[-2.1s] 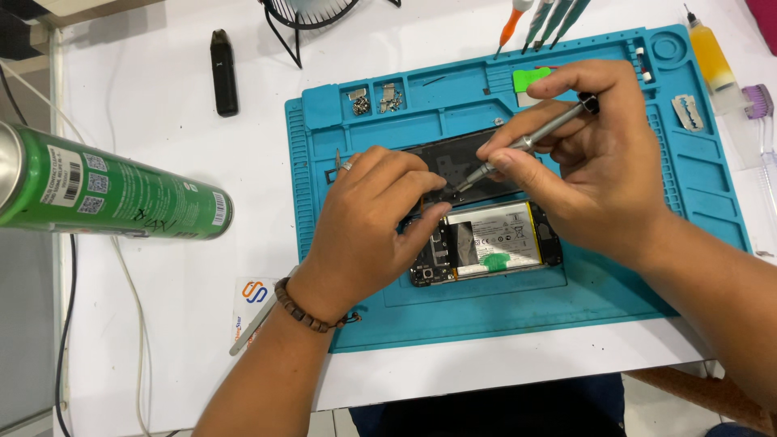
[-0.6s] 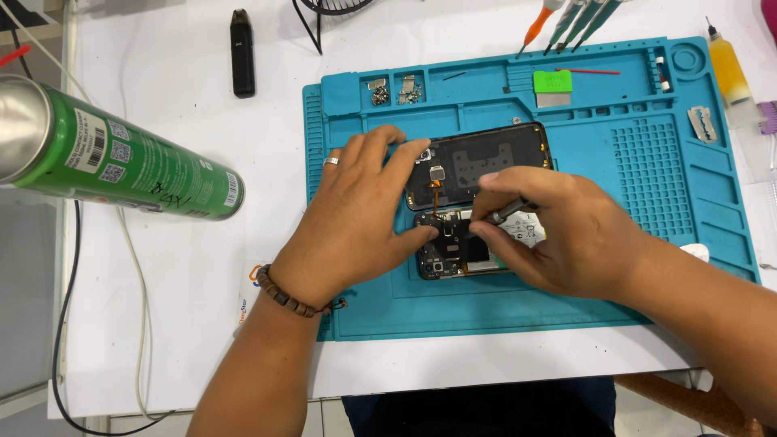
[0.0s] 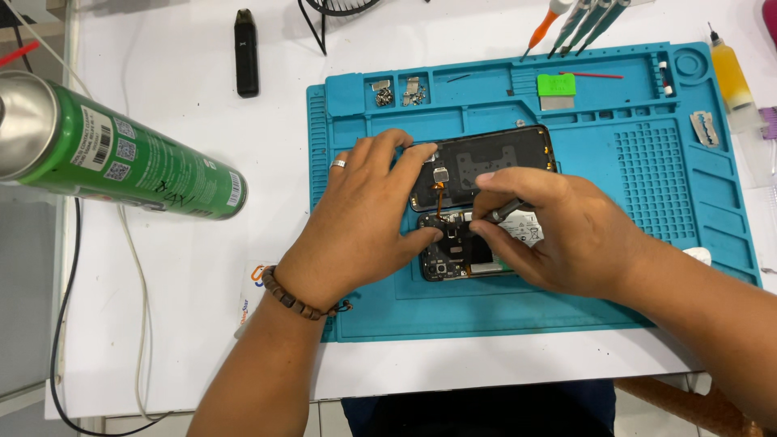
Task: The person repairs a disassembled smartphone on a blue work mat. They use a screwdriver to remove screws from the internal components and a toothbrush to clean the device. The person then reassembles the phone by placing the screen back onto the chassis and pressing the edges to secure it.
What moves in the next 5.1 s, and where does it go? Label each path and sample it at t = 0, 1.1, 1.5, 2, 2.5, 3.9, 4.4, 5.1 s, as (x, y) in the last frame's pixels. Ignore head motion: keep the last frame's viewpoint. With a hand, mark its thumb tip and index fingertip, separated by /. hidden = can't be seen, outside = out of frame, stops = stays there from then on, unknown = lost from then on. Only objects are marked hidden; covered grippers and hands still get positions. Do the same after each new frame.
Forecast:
silver precision screwdriver: (504, 211) (482, 233) (477, 230) (483, 234) hidden (562, 147) (557, 156) (585, 148)
left hand: (437, 236)/(433, 149) (438, 238)/(432, 152) (437, 237)/(434, 152) (438, 238)/(432, 152) (438, 239)/(434, 153) (465, 218)/(470, 182) (477, 207)/(462, 206) (475, 199)/(473, 196)
right hand: (480, 229)/(484, 178) (454, 248)/(485, 217) (456, 252)/(473, 210) (458, 243)/(496, 220) (463, 244)/(473, 230) (525, 166)/(578, 111) (523, 174)/(580, 121) (550, 159)/(635, 110)

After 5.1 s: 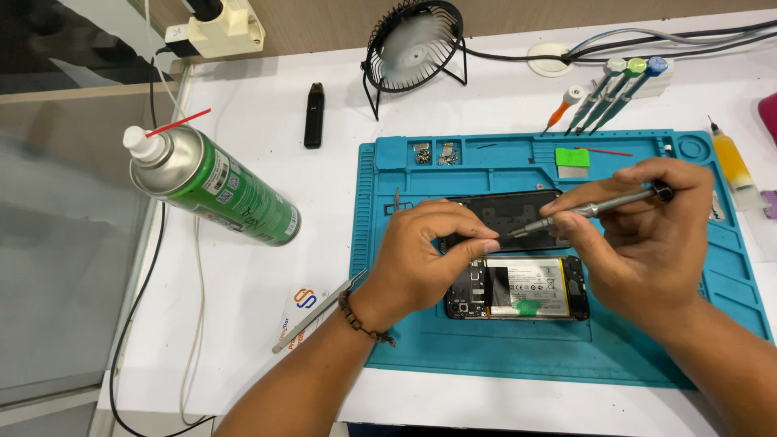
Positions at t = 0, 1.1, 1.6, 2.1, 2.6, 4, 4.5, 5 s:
silver precision screwdriver: (588, 210) (581, 221) (502, 282) (493, 291) hidden hidden (481, 311) hidden
left hand: (496, 245)/(495, 242) (492, 243)/(490, 210) (451, 284)/(459, 191) (450, 283)/(458, 194) (450, 283)/(458, 196) stops
right hand: (560, 217)/(625, 183) (554, 233)/(616, 197) (480, 297)/(490, 263) (472, 305)/(476, 273) (453, 343)/(470, 309) (471, 330)/(476, 319) (465, 322)/(482, 300) (466, 332)/(470, 322)

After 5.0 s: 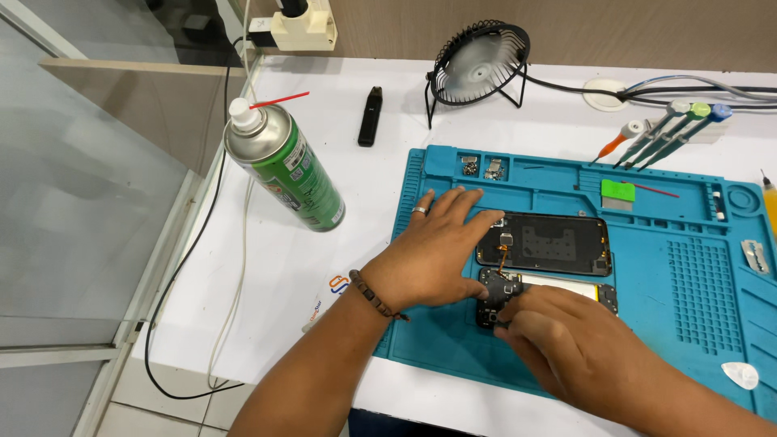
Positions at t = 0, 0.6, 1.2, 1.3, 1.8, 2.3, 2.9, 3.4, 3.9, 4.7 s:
silver precision screwdriver: hidden hidden hidden hidden hidden (662, 217) (606, 231) (604, 232) (623, 234) (625, 244)
left hand: (483, 296)/(499, 213) (486, 295)/(500, 211) (486, 297)/(500, 212) (487, 297)/(498, 213) (484, 297)/(499, 213) (494, 285)/(505, 213) (510, 273)/(522, 229) (514, 272)/(523, 232) (535, 271)/(539, 245) (543, 262)/(534, 265)
right hand: (501, 337)/(510, 326) (502, 338)/(512, 324) (496, 335)/(504, 312) (503, 338)/(507, 320) (507, 333)/(504, 322) (623, 221)/(696, 185) (578, 246)/(604, 206) (575, 247)/(600, 205) (593, 238)/(638, 200) (601, 257)/(648, 219)

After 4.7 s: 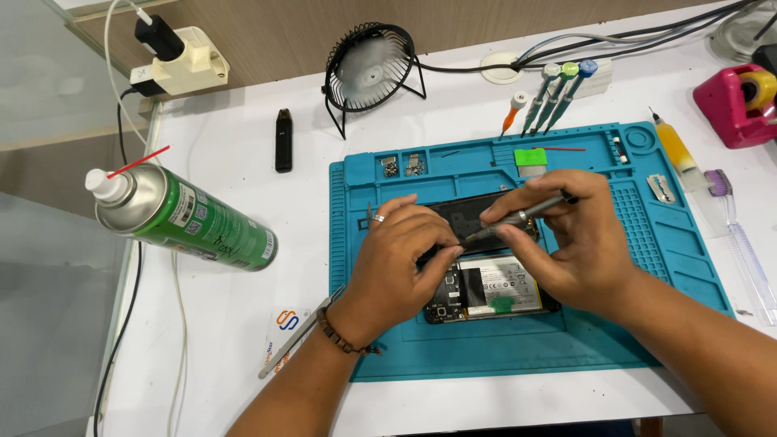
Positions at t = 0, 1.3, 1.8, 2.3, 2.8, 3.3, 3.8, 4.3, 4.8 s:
silver precision screwdriver: (520, 216) (468, 284) (456, 297) hidden hidden hidden hidden hidden hidden
left hand: (460, 249)/(453, 253) (424, 282)/(415, 204) (425, 285)/(418, 204) (427, 286)/(418, 207) (427, 287)/(420, 207) (428, 287)/(421, 209) (438, 268)/(441, 214) (431, 234)/(427, 220) (424, 249)/(436, 216)
right hand: (504, 233)/(530, 188) (447, 298)/(453, 281) (436, 313)/(439, 287) (421, 339)/(420, 300) (430, 326)/(433, 331) (417, 338)/(437, 324) (443, 331)/(440, 334) (432, 337)/(435, 334) (422, 343)/(442, 331)

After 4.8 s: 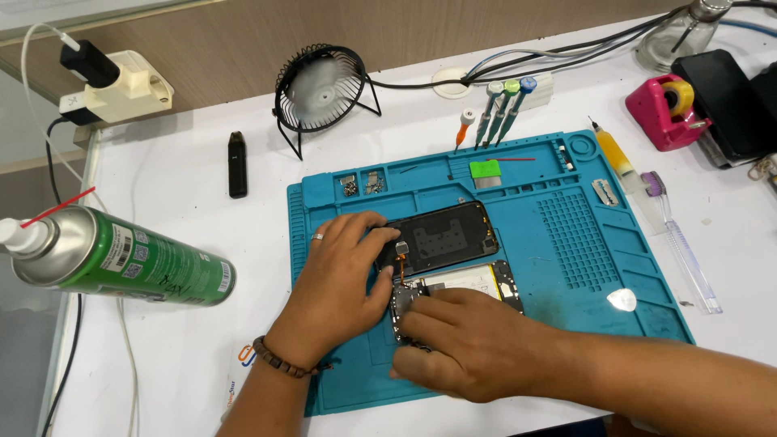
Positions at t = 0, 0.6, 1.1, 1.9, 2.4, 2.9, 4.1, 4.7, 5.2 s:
silver precision screwdriver: hidden hidden (474, 213) (467, 219) (473, 221) (473, 223) (469, 236) (468, 254) (442, 305)
left hand: (388, 269)/(397, 234) (395, 302)/(395, 228) (396, 302)/(392, 229) (403, 277)/(408, 240) (427, 276)/(422, 259) (423, 268)/(420, 270) (379, 250)/(371, 227) (381, 290)/(370, 226) (385, 299)/(373, 229)
right hand: (389, 369)/(408, 355) (401, 360)/(392, 349) (456, 223)/(473, 184) (447, 228)/(465, 193) (452, 230)/(480, 192) (450, 233)/(480, 196) (455, 248)/(485, 215) (456, 257)/(475, 228) (429, 314)/(428, 294)

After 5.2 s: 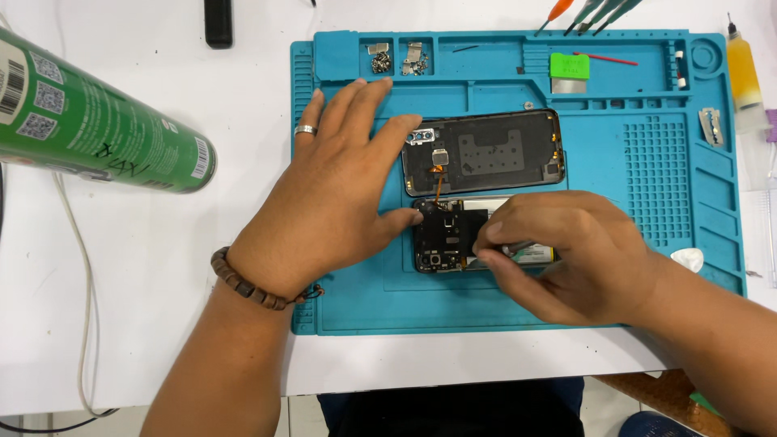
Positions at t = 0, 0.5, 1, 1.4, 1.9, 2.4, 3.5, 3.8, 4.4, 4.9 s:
silver precision screwdriver: (510, 248) (503, 258) hidden hidden hidden hidden hidden hidden hidden (615, 138)
right hand: (484, 254)/(497, 231) (480, 261)/(492, 245) (456, 290)/(499, 275) (462, 284)/(510, 284) (478, 288)/(508, 275) (470, 277)/(510, 275) (459, 296)/(500, 294) (460, 291)/(497, 285) (497, 276)/(485, 278) (611, 147)/(673, 140)

